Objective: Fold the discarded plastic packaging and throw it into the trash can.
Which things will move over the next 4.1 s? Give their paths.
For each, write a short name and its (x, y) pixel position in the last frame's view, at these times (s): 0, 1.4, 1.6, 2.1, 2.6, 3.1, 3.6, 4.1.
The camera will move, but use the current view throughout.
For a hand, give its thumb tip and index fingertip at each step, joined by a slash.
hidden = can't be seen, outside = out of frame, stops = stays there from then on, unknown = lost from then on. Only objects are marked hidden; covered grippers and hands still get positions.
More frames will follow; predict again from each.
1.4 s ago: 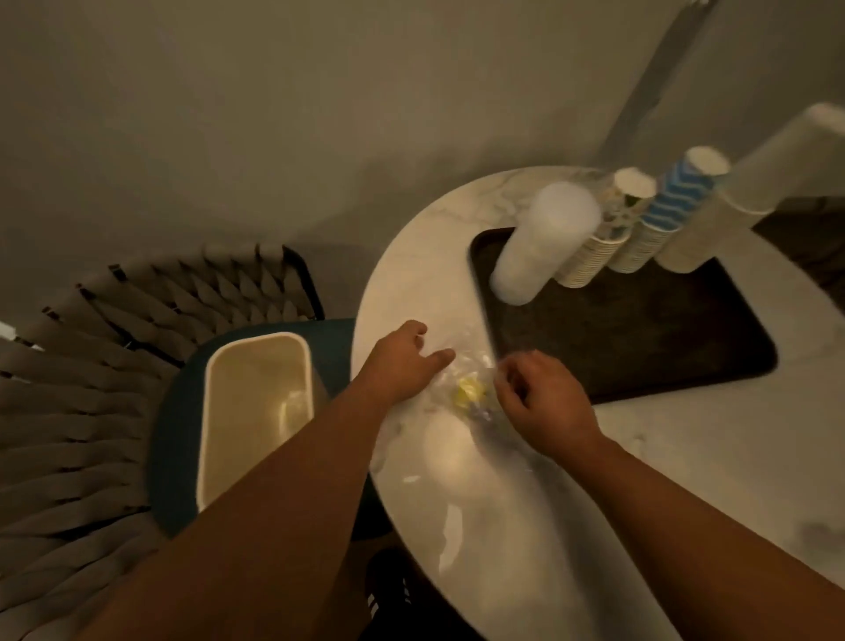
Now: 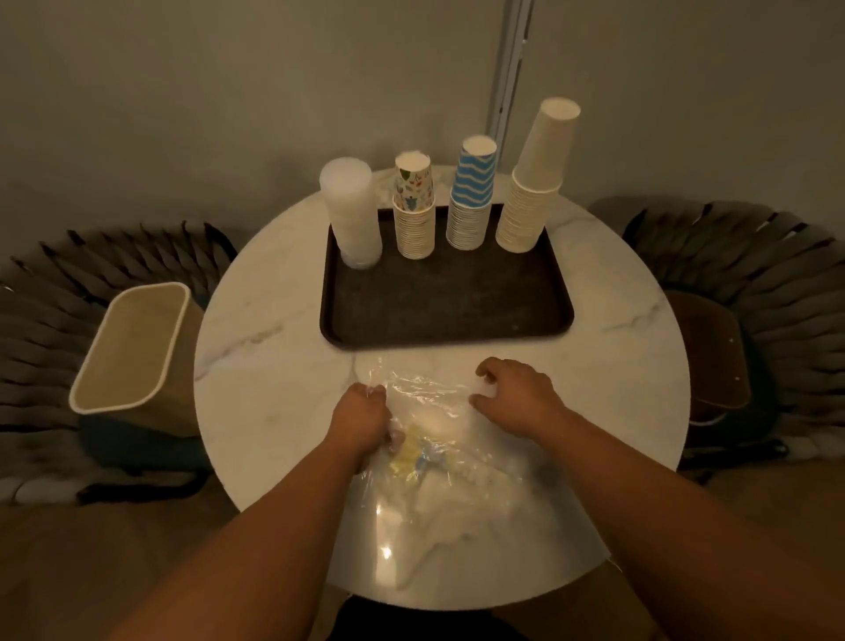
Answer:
clear plastic packaging with yellow label: (436, 456) (458, 436) (442, 437) (446, 437) (455, 419) (479, 420) (476, 411) (481, 417)
left hand: (381, 383)/(386, 402) (398, 401)/(384, 417) (403, 398)/(385, 405) (439, 460)/(445, 419) (415, 414)/(412, 414) (457, 423)/(474, 399) (440, 437)/(467, 407) (460, 423)/(475, 411)
right hand: (472, 395)/(479, 369) (525, 408)/(527, 394) (423, 443)/(429, 398) (432, 466)/(437, 411) (500, 416)/(505, 434) (512, 405)/(526, 418) (438, 435)/(464, 395) (454, 431)/(455, 426)

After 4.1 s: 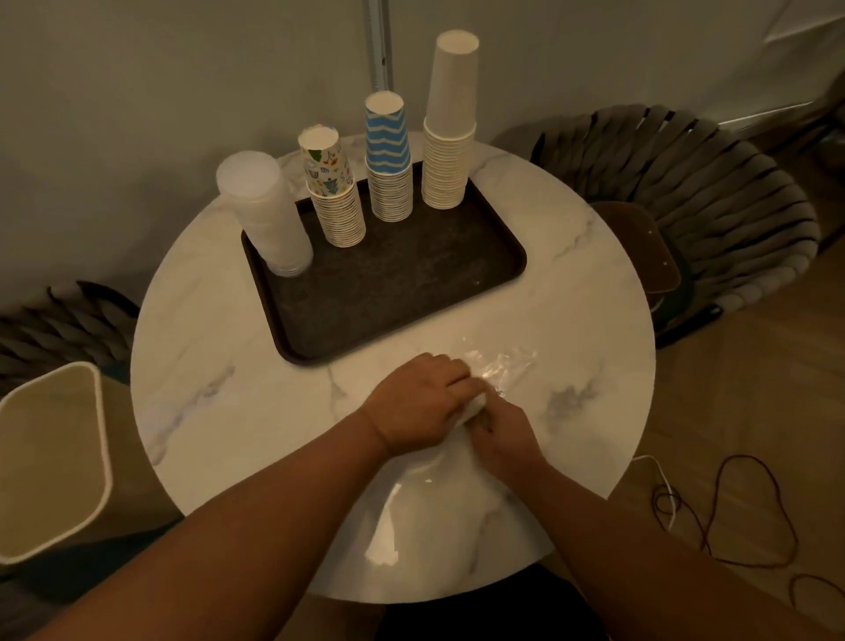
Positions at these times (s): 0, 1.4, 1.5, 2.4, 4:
clear plastic packaging with yellow label: (486, 381) (483, 321) (475, 333) (61, 351) (150, 464)
left hand: (473, 395)/(481, 377) (497, 314)/(482, 282) (475, 307)/(459, 285) (40, 343)/(56, 332) (141, 464)/(133, 475)
right hand: (464, 404)/(458, 398) (483, 329)/(473, 335) (460, 313)/(443, 317) (68, 337)/(70, 338) (89, 387)/(103, 386)

